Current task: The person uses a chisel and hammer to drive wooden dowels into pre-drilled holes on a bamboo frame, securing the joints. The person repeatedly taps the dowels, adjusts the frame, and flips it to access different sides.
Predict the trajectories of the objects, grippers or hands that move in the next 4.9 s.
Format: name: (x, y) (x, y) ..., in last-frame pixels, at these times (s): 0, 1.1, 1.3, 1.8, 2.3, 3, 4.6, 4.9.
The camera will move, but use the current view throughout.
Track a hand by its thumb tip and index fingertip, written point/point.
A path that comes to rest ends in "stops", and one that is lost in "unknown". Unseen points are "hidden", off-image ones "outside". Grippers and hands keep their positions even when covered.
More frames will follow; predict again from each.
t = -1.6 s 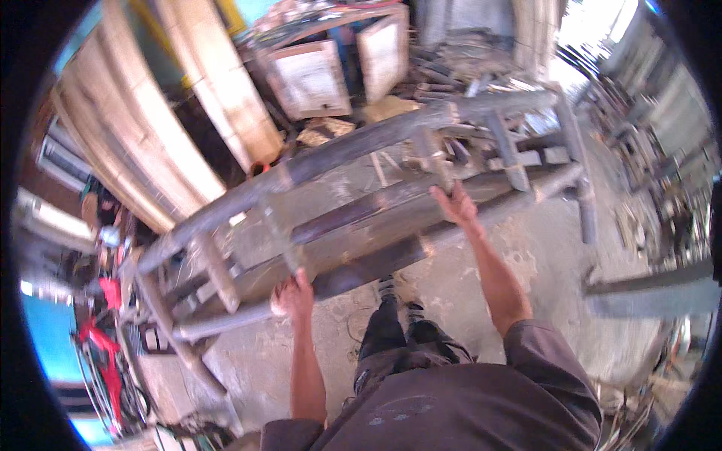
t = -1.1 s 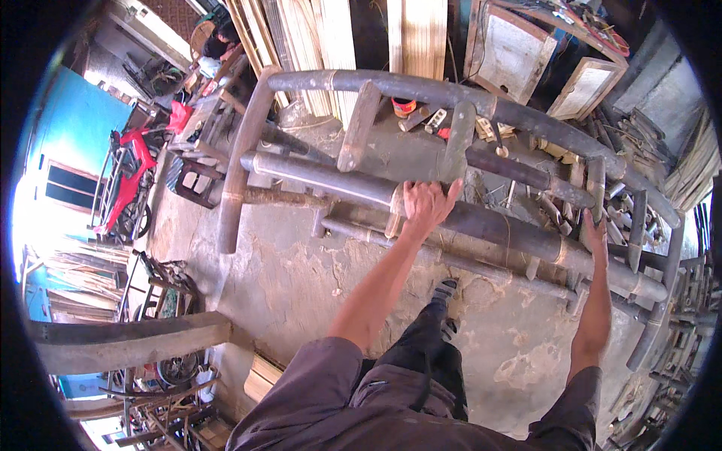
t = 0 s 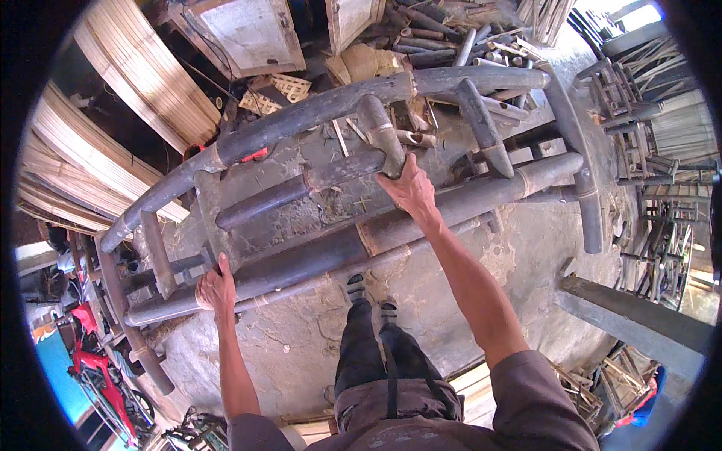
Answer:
long dark bamboo bench frame: (316, 225) (282, 229) (275, 229) (224, 216) (298, 196) (311, 198) (556, 155) (556, 164)
left hand: (222, 256)/(219, 273) (232, 246)/(226, 261) (238, 247)/(234, 263) (236, 259)/(238, 269) (225, 255)/(228, 268) (209, 239)/(206, 243) (578, 199)/(547, 195) (575, 198)/(547, 195)
right hand: (380, 180)/(408, 166) (382, 165)/(408, 142) (391, 167)/(407, 148) (400, 172)/(414, 153) (387, 171)/(414, 157) (397, 214)/(413, 192) (575, 306)/(569, 309) (601, 249)/(596, 251)

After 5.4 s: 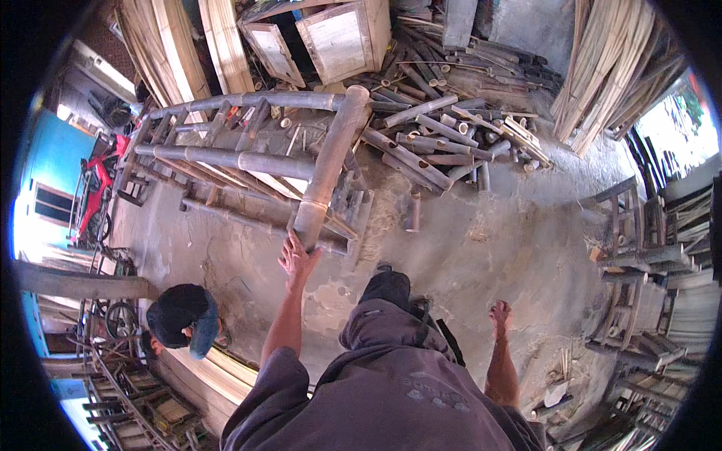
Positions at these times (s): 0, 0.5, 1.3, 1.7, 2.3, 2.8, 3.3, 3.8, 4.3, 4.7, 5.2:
long dark bamboo bench frame: (214, 152) (208, 145) (212, 126) (193, 119) (187, 114) (193, 114) (190, 129) (202, 141) stops
left hand: (320, 249)/(288, 231) (281, 194)/(277, 201) (287, 164)/(284, 184) (285, 168)/(282, 187) (269, 164)/(269, 180) (260, 168)/(260, 184) (255, 177)/(250, 192) (255, 159)/(244, 159) (258, 208)/(246, 212) (259, 253)/(249, 261) (324, 337)/(327, 340)
right hand: (499, 303)/(495, 301) (465, 292)/(470, 288) (396, 84)/(403, 92) (377, 94)/(376, 111) (360, 94)/(362, 107) (357, 101)/(353, 111) (355, 116)/(355, 120) (452, 232)/(453, 237) (430, 231)/(432, 234) (435, 184)/(436, 187) (437, 227)/(436, 232)

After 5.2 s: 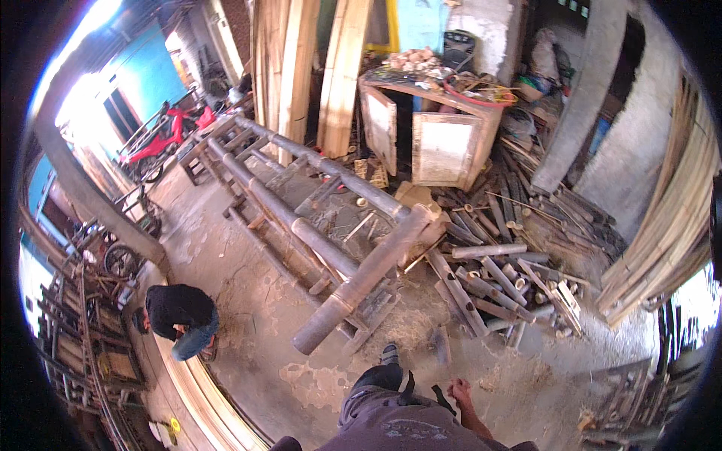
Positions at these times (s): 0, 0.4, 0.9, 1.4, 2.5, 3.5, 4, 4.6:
long dark bamboo bench frame: (271, 192) (271, 192) (271, 192) (271, 192) (276, 169) (270, 156) (277, 149) (276, 159)
wooden block mallet: hidden hidden hidden hidden hidden hidden (462, 86) (427, 71)
left hand: (303, 423)/(305, 426) (329, 400)/(331, 401) (335, 385)/(336, 384) (353, 383)/(354, 381) (375, 223)/(367, 229) (383, 218)/(367, 223) (380, 202)/(365, 209) (382, 215)/(365, 222)
right hand: (453, 379)/(451, 382) (458, 436)/(456, 437) (428, 426)/(428, 426) (418, 448)/(415, 446) (477, 353)/(481, 354) (458, 96)/(460, 95) (455, 82)/(455, 82) (425, 84)/(423, 87)

